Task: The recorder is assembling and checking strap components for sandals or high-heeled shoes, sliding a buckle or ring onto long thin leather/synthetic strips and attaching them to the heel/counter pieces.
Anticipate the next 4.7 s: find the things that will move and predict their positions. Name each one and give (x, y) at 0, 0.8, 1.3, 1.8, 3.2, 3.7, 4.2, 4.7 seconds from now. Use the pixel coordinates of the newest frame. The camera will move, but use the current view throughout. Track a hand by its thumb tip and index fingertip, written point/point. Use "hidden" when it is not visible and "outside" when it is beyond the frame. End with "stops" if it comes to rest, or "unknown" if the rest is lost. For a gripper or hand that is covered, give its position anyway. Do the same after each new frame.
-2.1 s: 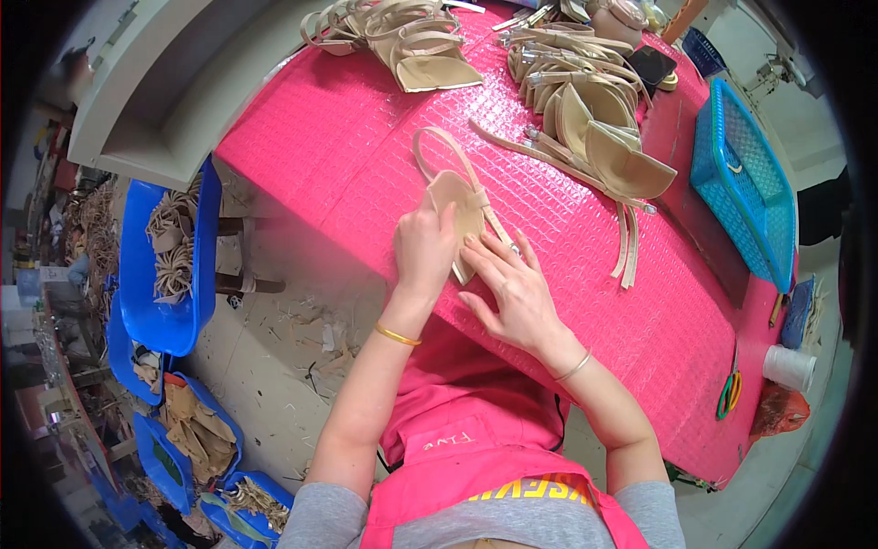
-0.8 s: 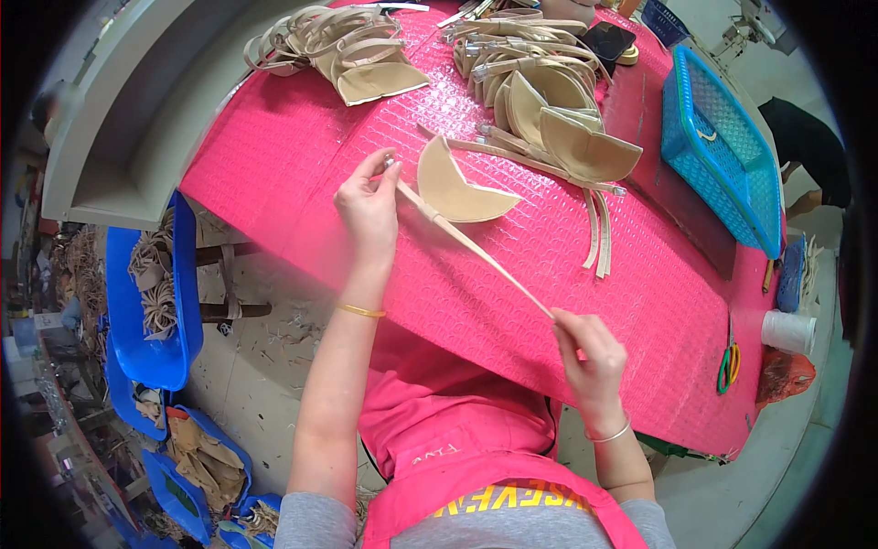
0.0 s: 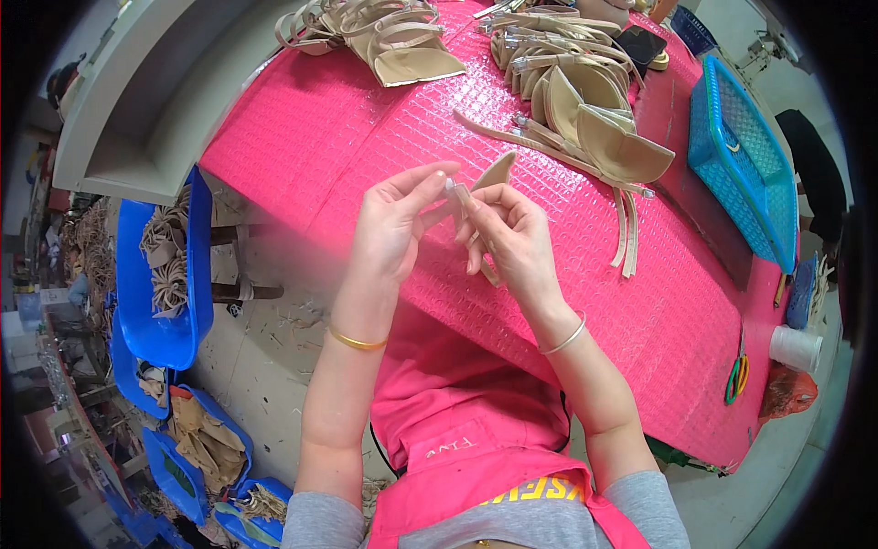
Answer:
beige heel piece with buckle strap: (494, 178) (482, 186) (477, 178) (485, 189) (505, 264) (493, 227) (478, 237) (474, 261)
left hand: (436, 175)/(448, 163) (441, 193)/(447, 176) (446, 202)/(447, 183) (473, 228)/(486, 219) (485, 256)/(496, 242) (460, 246)/(468, 227) (458, 248)/(456, 234) (462, 236)/(465, 225)
right hand: (472, 196)/(465, 202) (451, 210)/(442, 209) (483, 214)/(462, 211) (492, 234)/(484, 212) (504, 218)/(497, 224) (490, 249)/(495, 264) (485, 238)/(491, 253) (478, 190)/(469, 179)

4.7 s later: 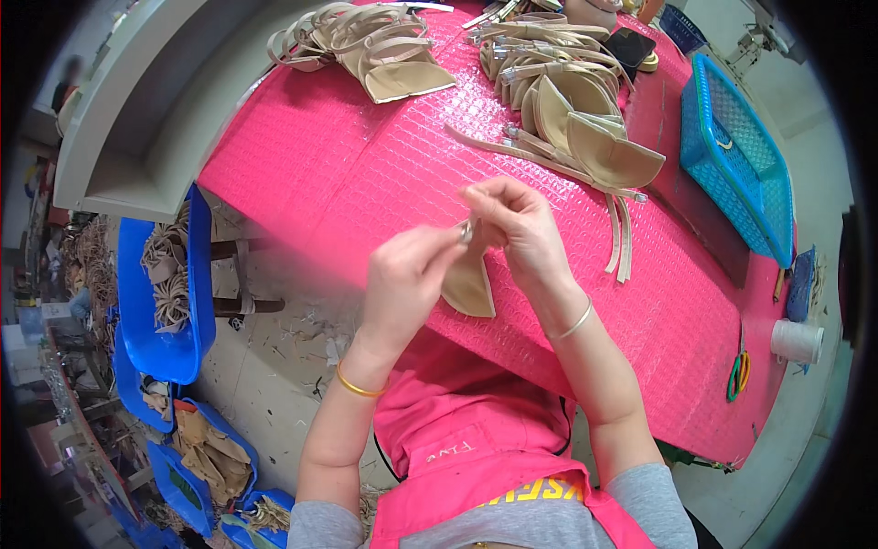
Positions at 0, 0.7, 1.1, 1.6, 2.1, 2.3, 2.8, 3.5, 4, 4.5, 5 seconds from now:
beige heel piece with buckle strap: (468, 274) (403, 76) stops
beige heel piece with buckle strap: (613, 154) (601, 144) (574, 253) (502, 314) (480, 265) (492, 262) (471, 289) (607, 148) stops
beige heel piece with buckle strap: hidden hidden (587, 121) (587, 121) (587, 121) (587, 121) (581, 132) (706, 291) (536, 167) (529, 193) (515, 230)
beige heel piece with buckle strap: hidden hidden hidden hidden hidden hidden hidden (709, 279) (537, 162) (537, 174) (537, 174)
left hand: (456, 251)/(458, 240) (457, 122)/(453, 109) (542, 219)/(553, 216) (471, 284)/(474, 278) (460, 207)/(457, 197) (465, 210)/(473, 184) (460, 269)/(461, 244) (593, 128)/(608, 97) (472, 178)/(468, 159) (445, 173)/(441, 164) (441, 216)/(440, 200)
right hand: (470, 205)/(461, 194) (590, 151)/(589, 129) (587, 269)/(595, 266) (566, 290)/(564, 281) (615, 353)/(594, 336) (614, 272)/(603, 242) (584, 164)/(592, 137) (696, 303)/(695, 269) (542, 237)/(553, 217) (583, 321)/(577, 292) (518, 336)/(516, 323)

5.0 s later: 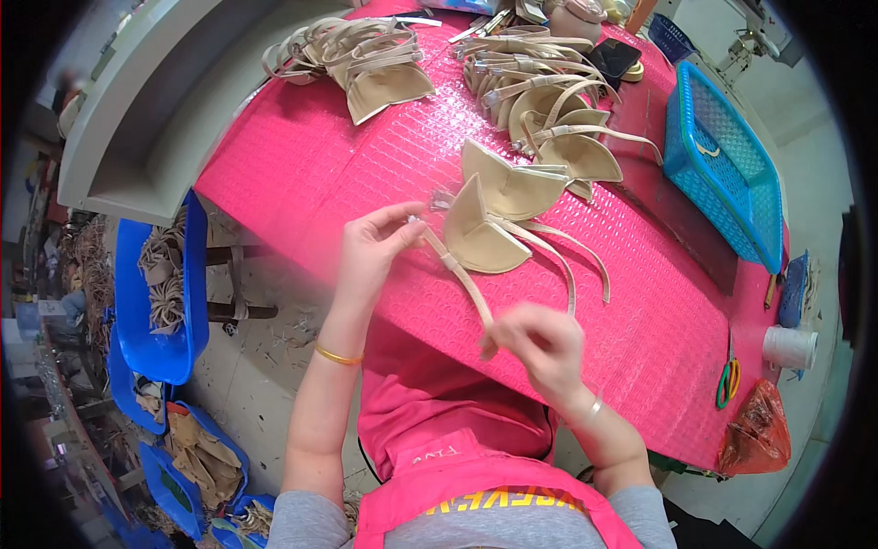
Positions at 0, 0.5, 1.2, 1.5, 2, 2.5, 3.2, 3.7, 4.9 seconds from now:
beige heel piece with buckle strap: (480, 236) (463, 224) (454, 219) (479, 219) (478, 239) (467, 231) (458, 235) (460, 257) (415, 247)
left hand: (419, 224)/(419, 209) (414, 248)/(418, 218) (417, 242)/(420, 208) (434, 248)/(440, 247) (438, 260)/(450, 251) (435, 254)/(450, 250) (421, 255)/(438, 252) (435, 285)/(443, 262) (404, 227)/(410, 202)
right hand: (487, 340)/(485, 326) (429, 257)/(427, 255) (437, 258)/(432, 256) (454, 250)/(442, 248) (451, 246)/(444, 222) (463, 306)/(456, 295) (455, 318)/(447, 307) (466, 249)/(456, 254) (453, 170)/(451, 151)

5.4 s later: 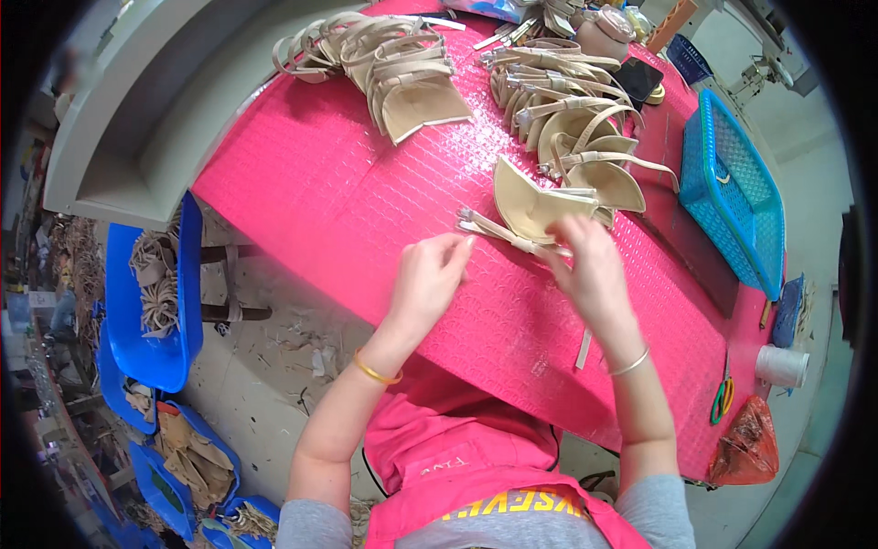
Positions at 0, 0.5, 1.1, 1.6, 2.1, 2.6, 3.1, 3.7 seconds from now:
beige heel piece with buckle strap: (538, 206) (535, 238) (473, 305) (458, 310) (459, 301) (456, 314) (436, 304) (435, 321)
left hand: (471, 241)/(468, 254) (464, 219)/(468, 208) (409, 232)/(410, 211) (407, 249)/(423, 230) (416, 258)/(424, 236) (434, 285)/(444, 265) (438, 280)/(457, 272) (429, 293)/(455, 283)
right hand: (547, 246)/(556, 234) (540, 337)/(532, 301) (484, 311)/(476, 299) (445, 279)/(440, 284) (433, 276)/(427, 275) (461, 292)/(454, 266) (468, 349)/(462, 335) (482, 374)/(479, 359)

